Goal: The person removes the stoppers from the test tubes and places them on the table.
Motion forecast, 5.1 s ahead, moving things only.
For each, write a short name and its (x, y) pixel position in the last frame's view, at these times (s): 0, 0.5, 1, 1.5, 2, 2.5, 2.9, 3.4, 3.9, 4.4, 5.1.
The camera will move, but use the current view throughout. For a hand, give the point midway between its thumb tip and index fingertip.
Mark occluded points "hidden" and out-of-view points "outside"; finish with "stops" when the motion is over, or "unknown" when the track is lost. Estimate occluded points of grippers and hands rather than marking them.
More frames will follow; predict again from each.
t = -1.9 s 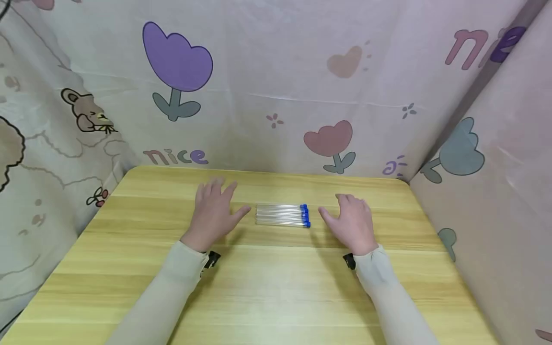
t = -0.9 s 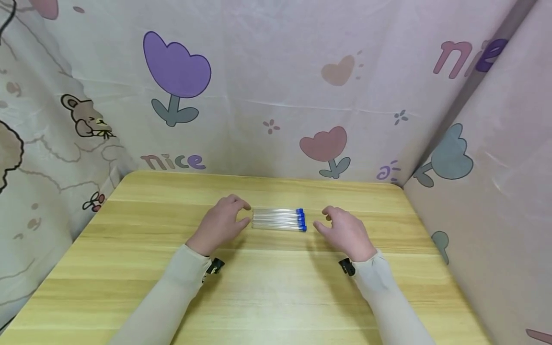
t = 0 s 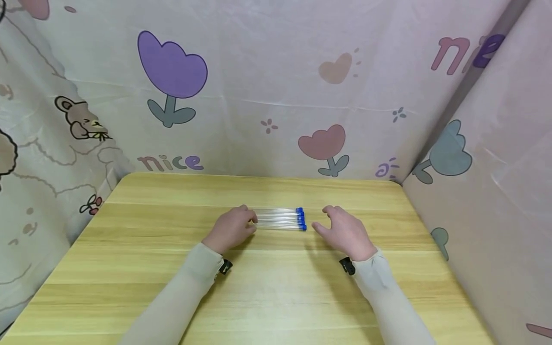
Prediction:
clear test tube: (279, 227) (277, 228) (278, 231) (283, 222) (282, 207) (283, 206) (282, 205) (280, 205) (278, 206) (276, 203) (278, 201)
blue stopper: (304, 227) (302, 228) (303, 229) (311, 221) (316, 204) (319, 206) (318, 206) (315, 208) (314, 207) (312, 204) (312, 201)
left hand: (249, 227) (248, 230) (248, 237) (252, 225) (245, 213) (245, 210) (245, 207) stops
right hand: (314, 220) (314, 222) (312, 224) (314, 216) (311, 207) (309, 209) (310, 210) (308, 211) (307, 211) (308, 207) (305, 205)

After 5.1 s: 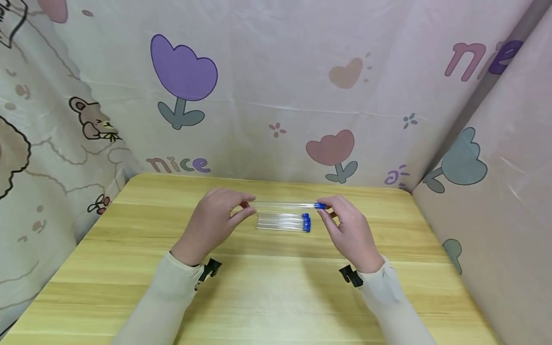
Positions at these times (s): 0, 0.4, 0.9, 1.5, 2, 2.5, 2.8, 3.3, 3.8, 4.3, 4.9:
blue stopper: (320, 206) (318, 209) (319, 209) (319, 211) (314, 219) (319, 217) (320, 212) (321, 210) (321, 211) (319, 212) (317, 218)
right hand: (313, 210) (312, 213) (313, 214) (312, 215) (307, 224) (310, 222) (313, 218) (315, 215) (314, 216) (313, 217) (309, 224)

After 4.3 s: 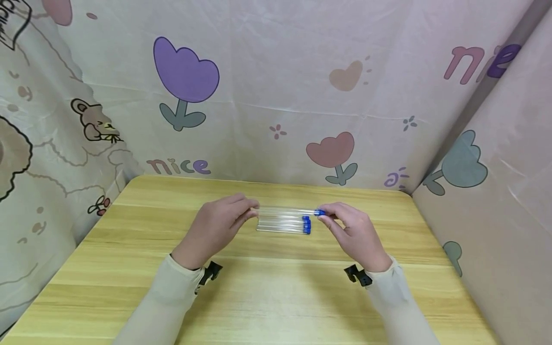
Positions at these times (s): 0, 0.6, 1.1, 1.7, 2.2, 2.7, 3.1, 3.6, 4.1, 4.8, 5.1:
clear test tube: (285, 211) (283, 214) (287, 211) (286, 213) (284, 214) (284, 214) (283, 216) (285, 225) (285, 228) (286, 235) (285, 237)
left hand: (251, 214) (250, 214) (251, 214) (252, 213) (250, 215) (250, 215) (249, 215) (256, 222) (259, 230) (262, 236) (259, 237)

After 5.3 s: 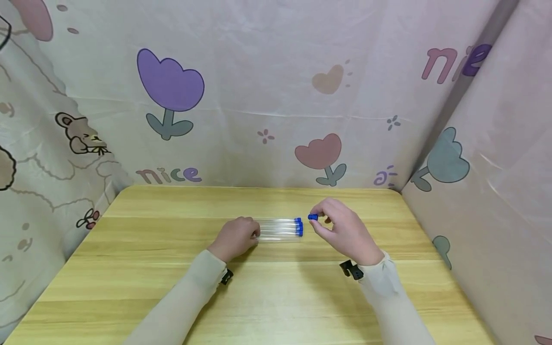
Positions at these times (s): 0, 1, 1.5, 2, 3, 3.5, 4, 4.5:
blue stopper: (313, 218) (314, 220) (317, 218) (329, 224) (337, 241) hidden hidden hidden
left hand: (251, 241) (244, 218) (242, 222) (242, 224) (240, 225) (238, 219) (238, 223) (240, 225)
right hand: (307, 222) (309, 225) (309, 223) (324, 228) (333, 229) (315, 217) (313, 223) (316, 225)

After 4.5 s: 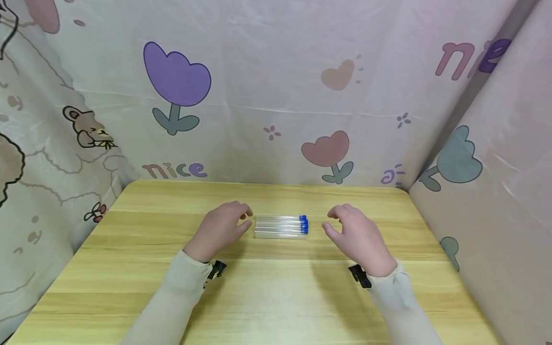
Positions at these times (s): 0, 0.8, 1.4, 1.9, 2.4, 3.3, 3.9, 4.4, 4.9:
clear test tube: (279, 232) (279, 232) (283, 232) (283, 231) (282, 232) (281, 206) (287, 206) stops
blue stopper: (304, 232) (304, 232) (309, 232) (308, 231) (306, 233) (310, 199) (322, 202) (322, 206) (323, 208)
left hand: (245, 223) (248, 229) (251, 229) (256, 230) (253, 232) (249, 216) (249, 214) (249, 211) (255, 215)
right hand: (322, 224) (322, 224) (321, 224) (319, 225) (318, 225) (314, 211) (319, 207) (317, 209) (317, 211)

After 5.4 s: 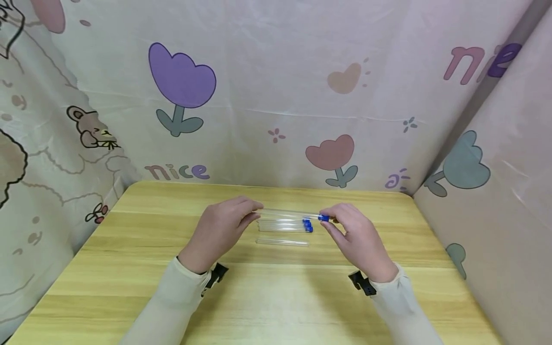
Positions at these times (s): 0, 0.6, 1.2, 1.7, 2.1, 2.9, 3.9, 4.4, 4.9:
blue stopper: (324, 218) (322, 218) (323, 218) (323, 222) (323, 220) (320, 229) (325, 223) (322, 225) (321, 227)
right hand: (316, 223) (314, 225) (316, 224) (315, 226) (315, 226) (312, 233) (317, 227) (314, 230) (312, 234)

